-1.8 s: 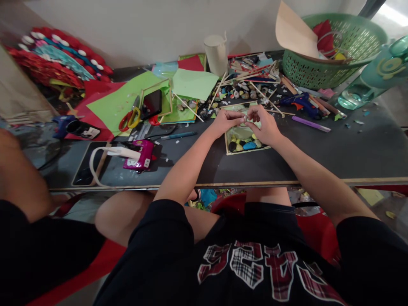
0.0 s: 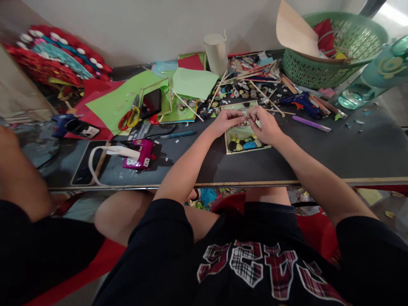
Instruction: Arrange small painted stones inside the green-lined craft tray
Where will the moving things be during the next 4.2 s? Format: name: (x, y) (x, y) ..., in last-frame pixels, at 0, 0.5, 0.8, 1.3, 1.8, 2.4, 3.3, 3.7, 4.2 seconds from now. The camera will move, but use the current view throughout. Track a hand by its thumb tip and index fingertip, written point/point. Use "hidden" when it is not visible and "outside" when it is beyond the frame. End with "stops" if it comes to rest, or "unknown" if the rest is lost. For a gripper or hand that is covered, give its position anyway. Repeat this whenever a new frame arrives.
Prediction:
small yellow-green stone: (247, 117) hidden hidden hidden (237, 136) (235, 138) stops
left hand: (248, 119)/(246, 121) (241, 139)/(234, 135) (241, 139)/(232, 135) (241, 134)/(238, 131) (240, 136)/(237, 131) (240, 136)/(238, 135) (232, 122)/(240, 118) (233, 115)/(237, 113) (238, 111)/(242, 108)
right hand: (247, 121)/(253, 123) (249, 120)/(252, 121) (248, 122)/(253, 121) (249, 120)/(253, 119) (257, 111)/(260, 110) (279, 102)/(278, 92) (276, 100)/(276, 86) (247, 122)/(246, 112) (250, 116)/(247, 116)

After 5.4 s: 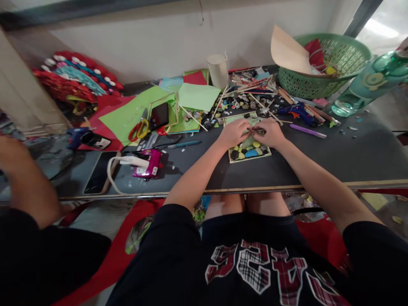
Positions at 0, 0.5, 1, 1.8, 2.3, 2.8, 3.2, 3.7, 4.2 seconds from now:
round black stone: (249, 130) (249, 130) (253, 126) (253, 127) (250, 120) (248, 114) (243, 116) (238, 120) (233, 124)
left hand: (249, 130)/(249, 130) (248, 131)/(248, 131) (252, 127)/(251, 125) (253, 130)/(250, 130) (251, 127)/(252, 128) (238, 118)/(235, 112) (241, 117)/(243, 114) (228, 129)/(236, 130) (229, 128)/(239, 127)
right hand: (253, 133)/(252, 134) (252, 132)/(252, 133) (254, 129)/(254, 129) (254, 132)/(257, 132) (256, 128)/(257, 129) (251, 129)/(250, 132) (249, 129)/(247, 131) (248, 126)/(245, 128) (243, 127)/(241, 129)

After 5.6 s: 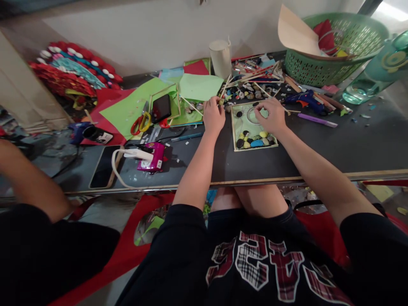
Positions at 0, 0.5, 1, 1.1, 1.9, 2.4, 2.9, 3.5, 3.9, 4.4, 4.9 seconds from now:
left hand: (221, 105)/(221, 102) (224, 104)/(223, 109) (202, 90)/(199, 100) (202, 92)/(194, 100) (199, 100)/(196, 90) (239, 134)/(244, 125) (235, 123)/(237, 115) (231, 94)/(236, 91) (252, 91)/(247, 90) (251, 95)/(247, 92) (248, 97)/(247, 94)

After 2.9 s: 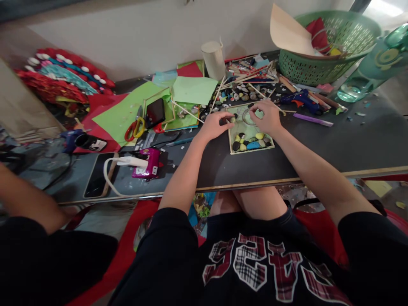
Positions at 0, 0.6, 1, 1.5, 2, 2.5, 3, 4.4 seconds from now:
thin wooden stick: (263, 96) (263, 96) (263, 96) (263, 96) (263, 96) (263, 96) (263, 96) (264, 75)
left hand: (231, 125)/(233, 116) (226, 95)/(231, 93) (246, 92)/(242, 90) (245, 96)/(242, 93) (243, 98)/(242, 95) (238, 97)/(239, 88) (255, 89)/(261, 80) (244, 88)/(246, 82)

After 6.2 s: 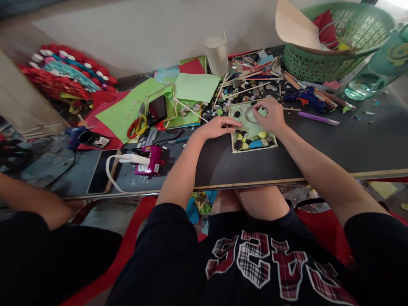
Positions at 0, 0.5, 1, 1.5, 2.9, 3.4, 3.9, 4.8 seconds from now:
round black stone: (237, 114) (237, 114) (237, 114) (237, 114) (238, 118) (241, 116) (244, 116) (246, 115)
left hand: (236, 131)/(243, 128) (243, 135)/(243, 131) (238, 130)/(244, 130) (240, 131)/(243, 129) (241, 122)/(240, 118) (245, 120)/(238, 115) (248, 119)/(243, 114) (247, 118)/(245, 110)
right hand: (254, 110)/(254, 114) (254, 110)/(255, 113) (255, 110)/(254, 113) (254, 110)/(254, 113) (251, 114)/(250, 118) (244, 120)/(244, 106) (245, 117)/(246, 110) (245, 113)/(248, 100)

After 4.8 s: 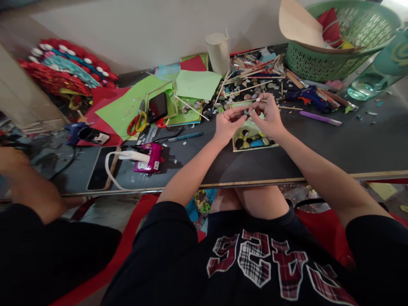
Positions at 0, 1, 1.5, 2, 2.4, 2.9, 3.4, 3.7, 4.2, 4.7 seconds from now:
right hand: (246, 112)/(250, 98) (246, 113)/(249, 108) (248, 113)/(251, 99) (251, 110)/(251, 95) (247, 112)/(257, 90) (247, 112)/(251, 106) (250, 111)/(252, 100) (248, 112)/(254, 97) (246, 114)/(248, 108) (247, 115)/(250, 104)

